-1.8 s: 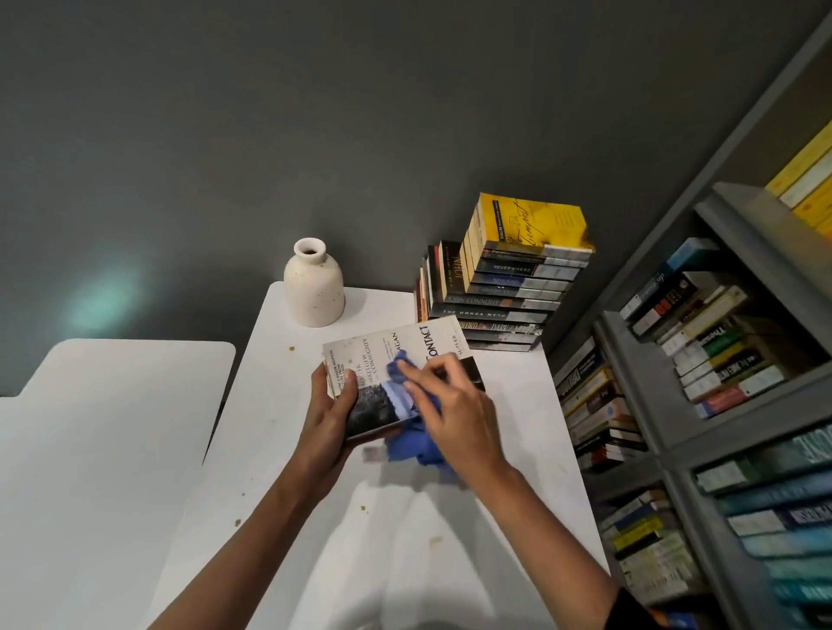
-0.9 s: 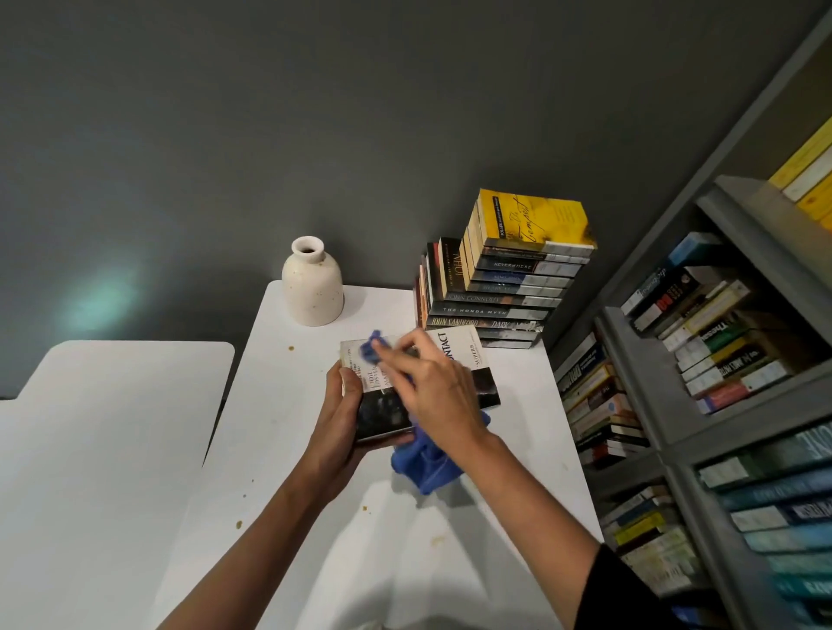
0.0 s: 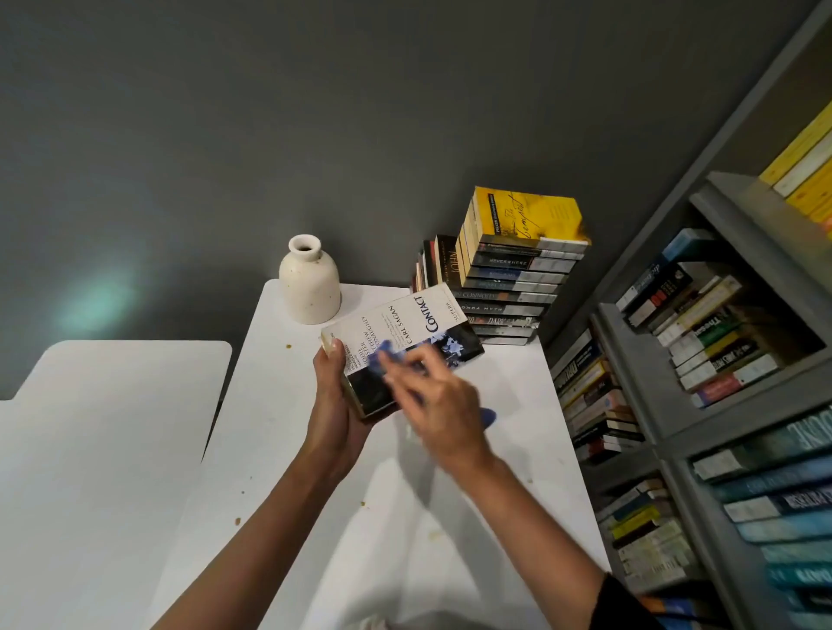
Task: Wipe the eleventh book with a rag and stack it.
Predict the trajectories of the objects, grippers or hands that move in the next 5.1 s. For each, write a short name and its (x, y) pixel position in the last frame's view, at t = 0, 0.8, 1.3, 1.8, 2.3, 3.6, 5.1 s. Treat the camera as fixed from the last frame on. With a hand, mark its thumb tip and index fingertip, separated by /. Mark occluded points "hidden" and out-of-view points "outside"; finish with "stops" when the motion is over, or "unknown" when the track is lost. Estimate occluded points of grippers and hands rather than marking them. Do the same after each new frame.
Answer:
white and black Contact paperback book: (402, 348) (421, 350) (410, 355) (437, 357) (420, 376) (422, 342) (525, 288)
blue rag: (387, 360) (415, 448) (501, 436) (524, 417) (492, 414) (369, 357) (566, 383)
left hand: (335, 341)/(372, 334) (364, 340)/(371, 331) (351, 341)/(368, 344) (346, 311)/(374, 322) (375, 329)/(358, 362) (334, 311)/(367, 334) (512, 329)/(490, 279)
right hand: (388, 373)/(379, 349) (404, 342)/(398, 314) (451, 393)/(459, 312) (480, 364)/(481, 341) (477, 311)/(483, 326) (366, 371)/(370, 375) (572, 295)/(570, 298)

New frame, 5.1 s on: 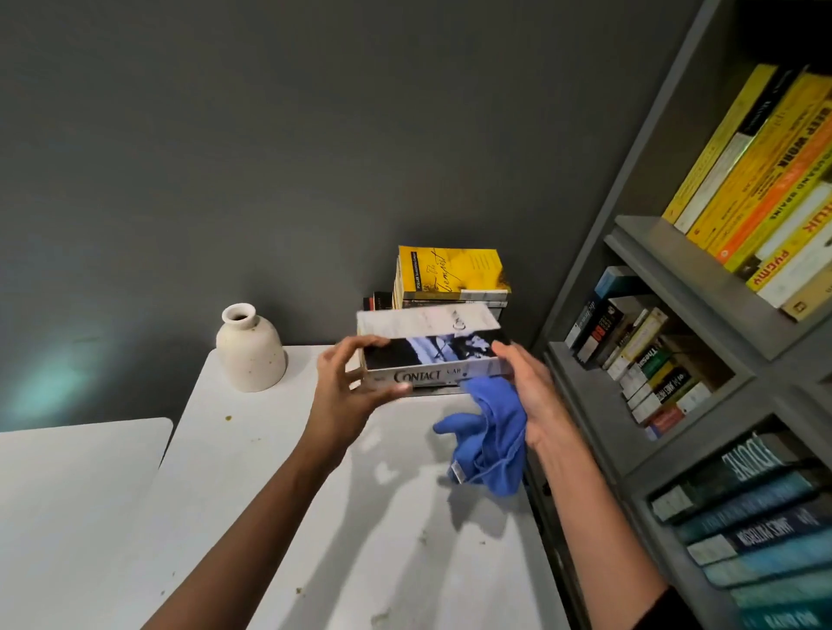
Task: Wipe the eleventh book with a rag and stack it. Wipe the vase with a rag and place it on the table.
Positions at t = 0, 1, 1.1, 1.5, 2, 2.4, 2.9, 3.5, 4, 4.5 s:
white and black Contact paperback book: (432, 346) (458, 259) stops
blue rag: (489, 436) (531, 346) (528, 346) (499, 389) (310, 402) (299, 409) (304, 363) (292, 355) (312, 476) (293, 507)
white ceramic vase: (250, 351) (250, 351) (250, 351) (250, 351) (254, 351) (259, 353) (244, 371) (258, 416) (267, 420) (266, 419)
left hand: (414, 391)/(391, 341) (427, 292)/(421, 255) (423, 292)/(415, 255) (362, 297)/(354, 282) (239, 318)/(235, 321) (219, 328)/(238, 322) (212, 291)/(232, 303) (225, 310)/(243, 336) (240, 318)/(238, 345) (227, 314)/(221, 347)
right hand: (486, 346)/(485, 349) (495, 297)/(501, 287) (496, 294)/(502, 286) (462, 325)/(493, 339) (285, 360)/(298, 378) (293, 374)/(289, 379) (292, 310)/(298, 305) (260, 330)/(253, 320) (273, 348)/(265, 336) (244, 360)/(249, 353)

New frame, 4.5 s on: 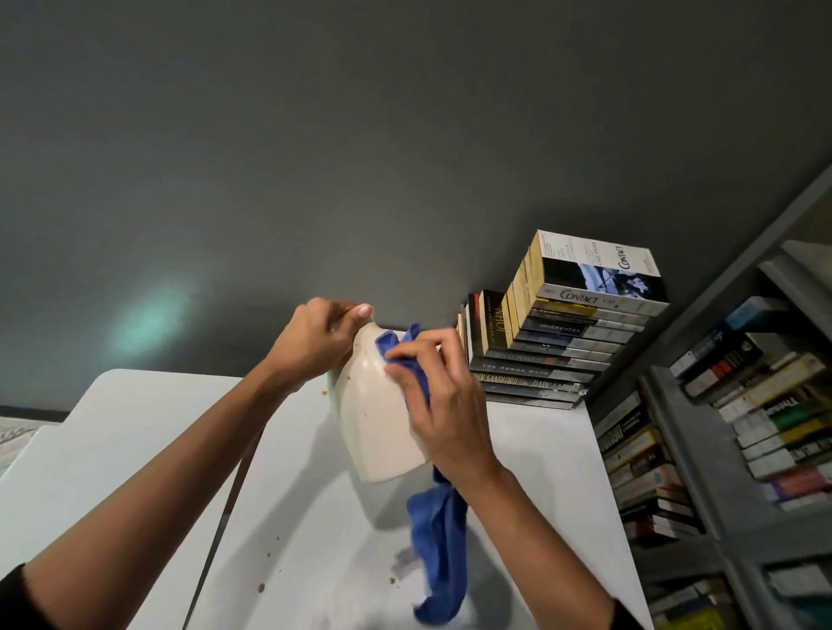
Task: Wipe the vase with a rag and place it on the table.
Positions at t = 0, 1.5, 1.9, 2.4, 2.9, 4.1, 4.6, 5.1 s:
blue rag: (439, 526) (405, 502) (444, 490) (390, 362) (394, 417) (432, 479) (492, 447) (440, 473)
white ceramic vase: (380, 410) (419, 406) (400, 387) (389, 412) (394, 388) (413, 381) (385, 400) (394, 403)
left hand: (366, 304)/(354, 335) (392, 341)/(373, 374) (358, 320)/(348, 344) (384, 334)/(369, 357) (360, 306)/(338, 341) (389, 289)/(358, 326) (375, 296)/(340, 333) (380, 311)/(353, 353)
right hand: (394, 361)/(396, 352) (461, 388)/(454, 392) (452, 351)/(434, 355) (405, 369)/(391, 357) (407, 438)/(385, 408) (474, 360)/(448, 364) (416, 374)/(413, 335) (434, 333)/(412, 335)

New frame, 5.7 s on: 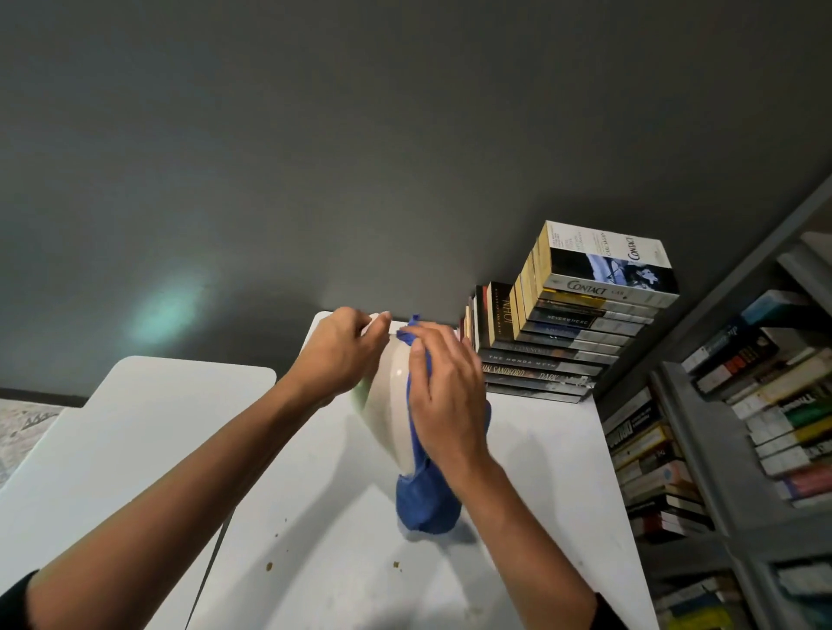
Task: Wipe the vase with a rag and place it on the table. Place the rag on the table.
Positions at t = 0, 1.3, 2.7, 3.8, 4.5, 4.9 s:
blue rag: (429, 487) (438, 460) (429, 474) (426, 449) (430, 369) (384, 450)
white ceramic vase: (391, 396) (411, 380) (396, 346) (410, 338) (400, 340) (400, 340)
left hand: (384, 308)/(363, 351) (386, 309)/(379, 348) (399, 304)/(366, 310) (417, 313)/(404, 316) (437, 399)/(417, 392) (370, 398)/(366, 403)
right hand: (424, 338)/(401, 331) (472, 346)/(455, 355) (442, 404)/(431, 394) (410, 351)/(416, 348) (414, 309)/(432, 304) (386, 410)/(390, 361)

